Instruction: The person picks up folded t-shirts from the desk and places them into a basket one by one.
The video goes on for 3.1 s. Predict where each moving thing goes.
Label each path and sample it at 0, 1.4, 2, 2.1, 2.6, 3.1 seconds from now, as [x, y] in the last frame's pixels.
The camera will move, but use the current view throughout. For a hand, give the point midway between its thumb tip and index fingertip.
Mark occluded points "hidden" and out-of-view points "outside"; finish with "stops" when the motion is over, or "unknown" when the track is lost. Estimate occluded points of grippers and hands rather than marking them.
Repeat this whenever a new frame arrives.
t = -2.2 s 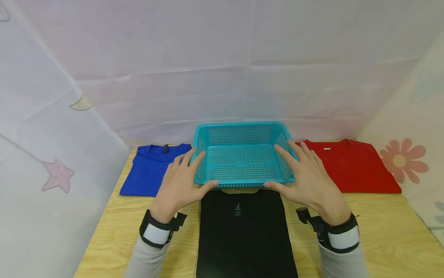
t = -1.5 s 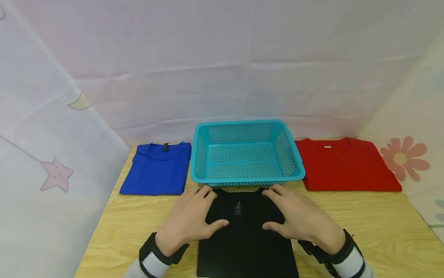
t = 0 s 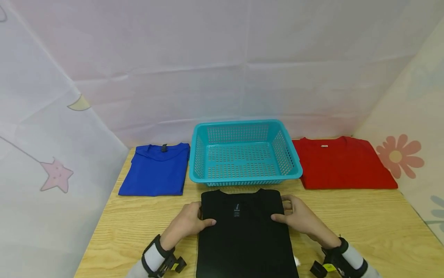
folded black t-shirt: [244, 232] [248, 226] [244, 206] [244, 202] [244, 182] [243, 169]
left hand: [213, 222] [208, 205] [202, 183] [202, 181] [205, 163] [206, 153]
right hand: [279, 208] [289, 198] [287, 181] [287, 177] [285, 159] [285, 146]

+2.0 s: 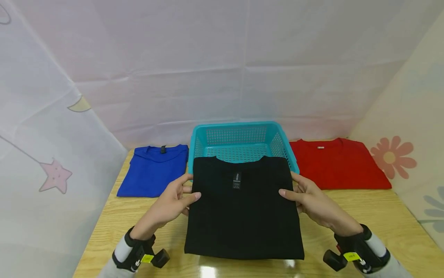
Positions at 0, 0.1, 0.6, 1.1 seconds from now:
folded black t-shirt: [243, 206] [243, 202] [243, 182] [242, 170]
left hand: [201, 184] [201, 181] [204, 164] [205, 153]
right hand: [285, 181] [285, 177] [282, 159] [283, 147]

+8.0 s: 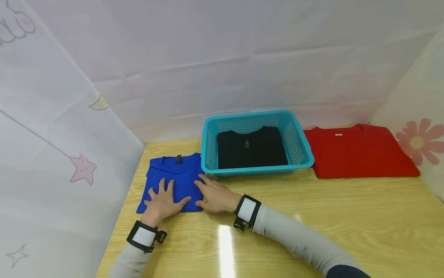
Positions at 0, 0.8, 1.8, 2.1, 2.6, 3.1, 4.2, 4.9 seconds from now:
folded blue t-shirt: [172, 183] [176, 196] [179, 209] [180, 213] [193, 212] [206, 214] [232, 217] [248, 219]
left hand: [184, 190] [178, 201] [160, 189] [163, 193] [174, 195] [185, 198] [209, 199] [224, 195]
right hand: [198, 194] [204, 212] [208, 231] [210, 236] [209, 220] [212, 219] [241, 223] [258, 227]

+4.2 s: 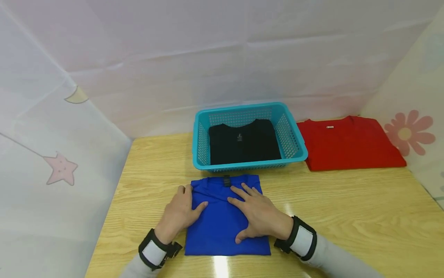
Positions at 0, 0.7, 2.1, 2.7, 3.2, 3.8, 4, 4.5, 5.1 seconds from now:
folded blue t-shirt: [227, 215] [244, 217] [250, 220] [249, 220] [249, 225] [249, 224] [250, 221] [252, 219] [250, 195]
left hand: [202, 197] [218, 192] [225, 204] [224, 206] [224, 206] [221, 206] [222, 203] [222, 199] [216, 179]
right hand: [236, 220] [252, 223] [279, 180] [281, 195] [279, 201] [277, 202] [279, 201] [284, 197] [284, 175]

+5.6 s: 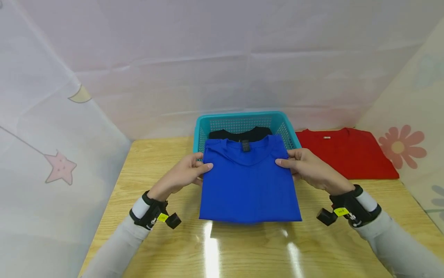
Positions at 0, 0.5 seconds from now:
folded blue t-shirt: [248, 179] [245, 162]
right hand: [280, 160] [274, 146]

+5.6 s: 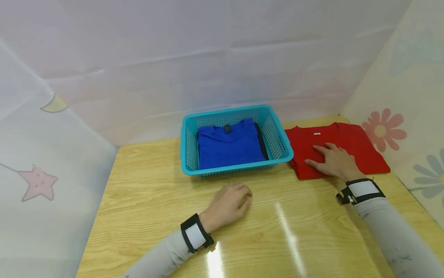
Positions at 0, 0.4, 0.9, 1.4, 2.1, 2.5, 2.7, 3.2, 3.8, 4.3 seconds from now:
folded red t-shirt: [336, 151] [340, 161] [344, 171] [345, 180] [342, 195] [338, 202] [336, 205] [334, 205] [314, 205] [303, 207]
left hand: [256, 200] [261, 206] [269, 208] [273, 209] [293, 206] [302, 209] [304, 211] [297, 213] [282, 213] [268, 214]
right hand: [318, 154] [320, 164] [323, 175] [323, 184] [320, 199] [318, 207] [316, 210] [328, 196] [335, 185] [324, 187]

